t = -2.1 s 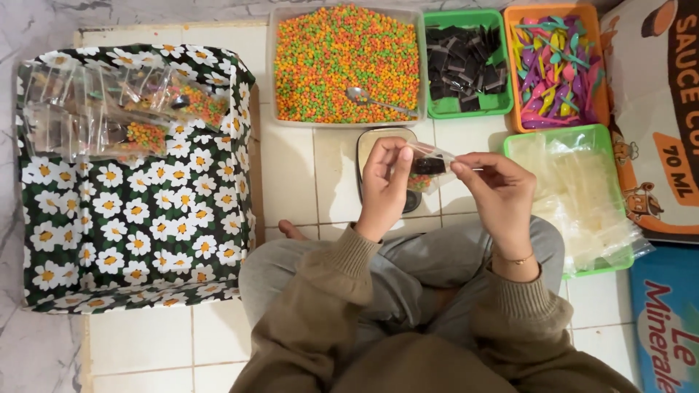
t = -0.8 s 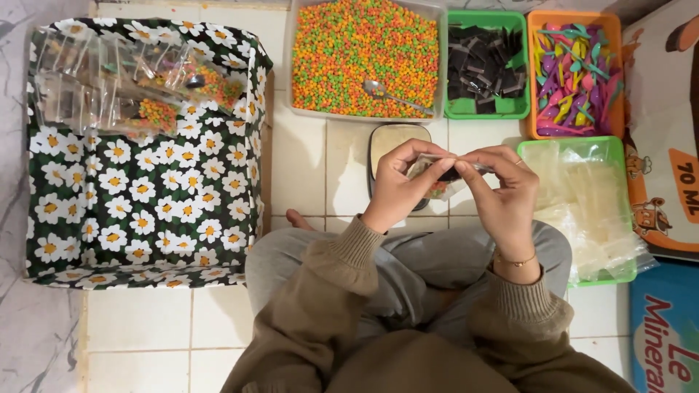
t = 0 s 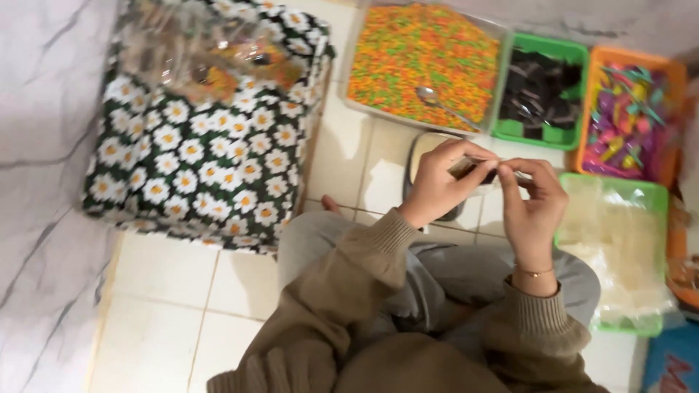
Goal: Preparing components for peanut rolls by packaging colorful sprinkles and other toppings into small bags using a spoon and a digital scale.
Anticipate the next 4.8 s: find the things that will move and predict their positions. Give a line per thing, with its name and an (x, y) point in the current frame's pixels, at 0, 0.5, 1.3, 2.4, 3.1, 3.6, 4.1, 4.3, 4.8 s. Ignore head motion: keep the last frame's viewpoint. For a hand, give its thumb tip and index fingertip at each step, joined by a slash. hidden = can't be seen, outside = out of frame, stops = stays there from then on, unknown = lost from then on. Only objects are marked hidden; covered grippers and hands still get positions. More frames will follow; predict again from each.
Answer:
clear zip bag of sprinkles and toppings: (470, 171) (205, 81) (210, 79) (207, 71) (215, 74) stops
small clear zip bag: hidden hidden hidden hidden hidden hidden hidden (575, 237) (571, 263)
left hand: (494, 165)/(493, 158) (198, 82)/(191, 82) (223, 89)/(194, 78) (238, 99)/(204, 90) (214, 120)/(201, 123) (411, 161)/(387, 139) (448, 205)/(427, 185) (468, 231)/(460, 209) (561, 301)/(571, 284)
right hand: (502, 165)/(504, 163) (491, 197)/(512, 167) (476, 212)/(487, 184) (475, 216)/(485, 191) (599, 235)/(602, 230) (539, 222)/(561, 213) (542, 226)/(538, 229) (592, 230)/(592, 220) (581, 278)/(591, 260)

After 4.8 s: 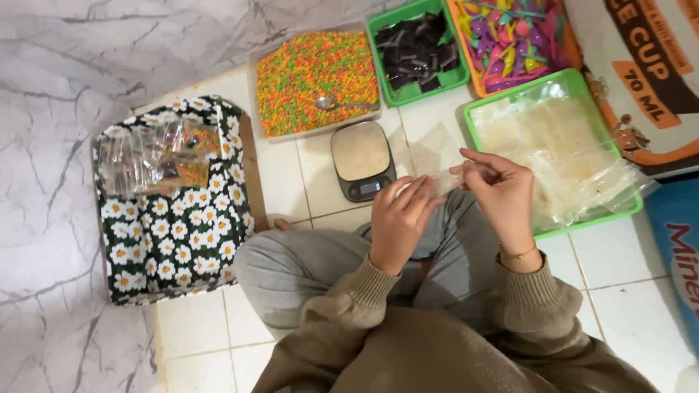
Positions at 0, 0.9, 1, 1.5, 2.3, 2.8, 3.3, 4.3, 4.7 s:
small clear zip bag: (439, 162) (425, 180) (424, 177) (399, 171) (398, 183) (398, 172) (405, 148) (380, 123) (381, 131)
left hand: (444, 196)/(435, 177) (391, 189)/(393, 184) (384, 186)/(380, 179) (416, 187)/(412, 179) (423, 200)/(418, 195) (412, 182)/(405, 190) (419, 164)/(408, 122) (395, 137)/(372, 96) (399, 140)/(371, 99)
right hand: (467, 169)/(463, 150) (451, 183)/(449, 179) (451, 178)/(452, 171) (413, 205)/(416, 176) (418, 212)/(413, 197) (431, 168)/(428, 163) (424, 143)/(420, 137) (524, 53)/(529, 52) (406, 120)/(405, 116)

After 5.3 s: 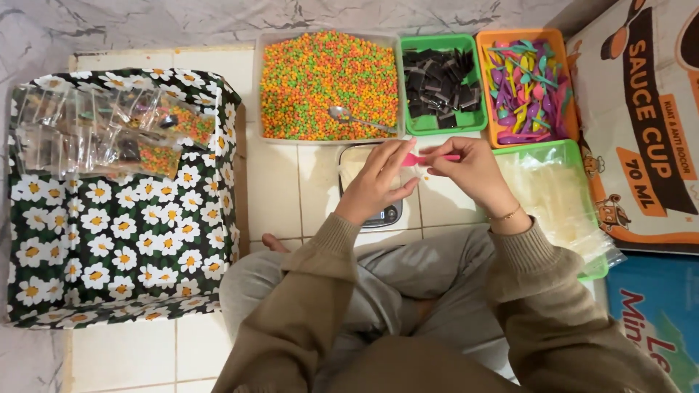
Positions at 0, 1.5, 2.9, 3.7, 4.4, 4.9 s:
small clear zip bag: (408, 170) (403, 157) (297, 88) (284, 85) (301, 94) (289, 87)
small pink plastic spoon: (429, 159) (409, 160) (301, 100) (287, 91) (305, 100) (293, 91)
metal spoon: (358, 120) (358, 120) (360, 124) (358, 116) (344, 55) (358, 74)
left hand: (417, 175)/(413, 140) (416, 170)/(402, 130) (320, 101)/(283, 66) (304, 94)/(265, 63) (316, 110)/(288, 78) (312, 102)/(273, 72)
right hand: (428, 163)/(429, 158) (414, 161)/(407, 176) (388, 136)/(388, 135) (371, 106)/(366, 114) (378, 38)/(373, 47) (374, 69)/(368, 72)

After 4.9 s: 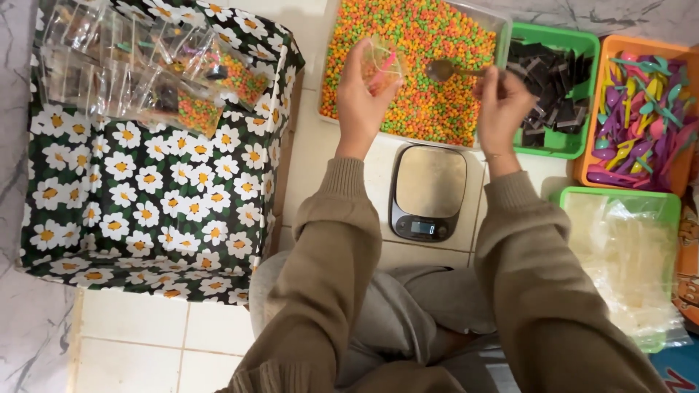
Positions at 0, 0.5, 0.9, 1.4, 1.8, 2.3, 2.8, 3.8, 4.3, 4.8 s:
metal spoon: (470, 72) (450, 81) (454, 47) (457, 85) (430, 108) (466, 47) (473, 52) (445, 96) (471, 43) (454, 49)
left hand: (400, 87)/(370, 40) (398, 86)/(374, 42) (396, 95)/(375, 49) (400, 86)/(372, 44) (395, 78)/(367, 43) (398, 91)/(374, 50) (406, 90)/(378, 45) (403, 85)/(368, 40) (403, 85)/(370, 41) (411, 93)/(384, 45)
right hand: (489, 69)/(479, 70) (485, 78)/(477, 82) (509, 33)/(495, 49) (483, 80)/(471, 84) (461, 103)/(453, 102) (528, 35)/(513, 47) (516, 52)/(502, 51) (485, 95)/(476, 95) (538, 38)/(523, 46) (504, 40)/(489, 45)

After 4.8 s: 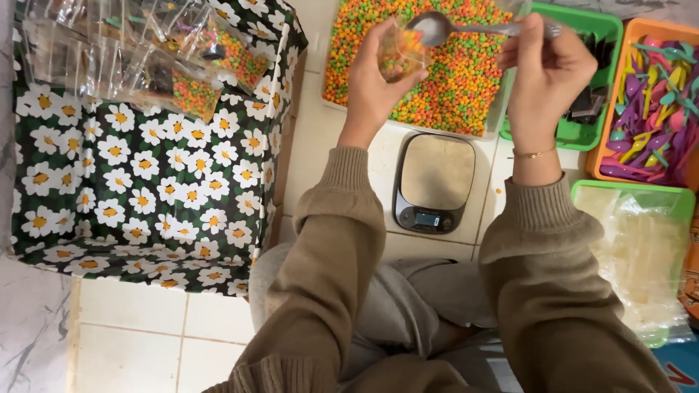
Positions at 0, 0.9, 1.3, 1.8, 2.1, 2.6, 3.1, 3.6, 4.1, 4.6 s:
small clear zip bag: (402, 52) (402, 47) (454, 73) (455, 165) (432, 173) (432, 166) (432, 166) (432, 166) (432, 166) (447, 166)
small pink plastic spoon: (399, 40) (404, 38) (451, 60) (463, 159) (441, 166) (443, 161) (443, 161) (443, 161) (443, 161) (443, 155)
metal spoon: (475, 28) (456, 89) stops
left hand: (425, 76)/(397, 22) (429, 65)/(388, 11) (473, 90)/(441, 29) (453, 148)/(460, 138) (378, 158)/(372, 132) (362, 155)/(347, 131) (359, 160)/(349, 136) (357, 160)/(350, 138) (401, 178)/(383, 145) (461, 204)/(453, 138)
right hand: (533, 18)/(515, 24) (486, 110)/(513, 88) (474, 96)/(478, 86) (500, 176)/(506, 169) (476, 179)/(476, 177) (473, 175)/(477, 176) (583, 266)/(587, 260) (581, 269)/(584, 263) (484, 175)/(495, 162) (470, 176)/(473, 174)

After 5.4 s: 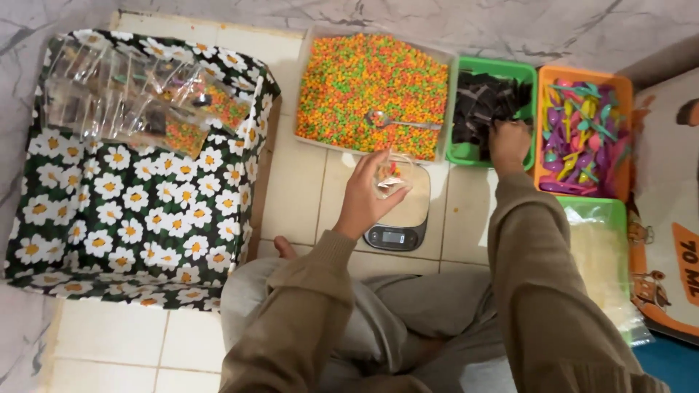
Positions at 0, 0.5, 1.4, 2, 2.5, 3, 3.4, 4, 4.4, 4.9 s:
small clear zip bag: (390, 177) (394, 172) (400, 177) (395, 183) (397, 197) (401, 196) (403, 195) (400, 195) (395, 198) (393, 200)
small dark topping sachet: hidden (510, 136) (407, 183) (393, 191) (401, 196) (402, 194) (405, 196) (401, 197) (396, 201) (393, 202)
left hand: (409, 193)/(389, 152) (413, 190)/(393, 151) (415, 198)/(395, 156) (420, 210)/(400, 161) (390, 173)/(388, 171) (401, 182)/(394, 168) (408, 188)/(404, 176) (390, 175)/(400, 174) (390, 175)/(404, 174) (395, 180)/(405, 176)
right hand: (491, 129)/(496, 126) (509, 134)/(521, 135) (418, 186)/(417, 181) (409, 192)/(414, 183) (414, 192)/(418, 184) (412, 189)/(430, 175) (405, 188)/(416, 177) (405, 192)/(416, 176) (396, 196)/(404, 184) (397, 196)/(404, 188)

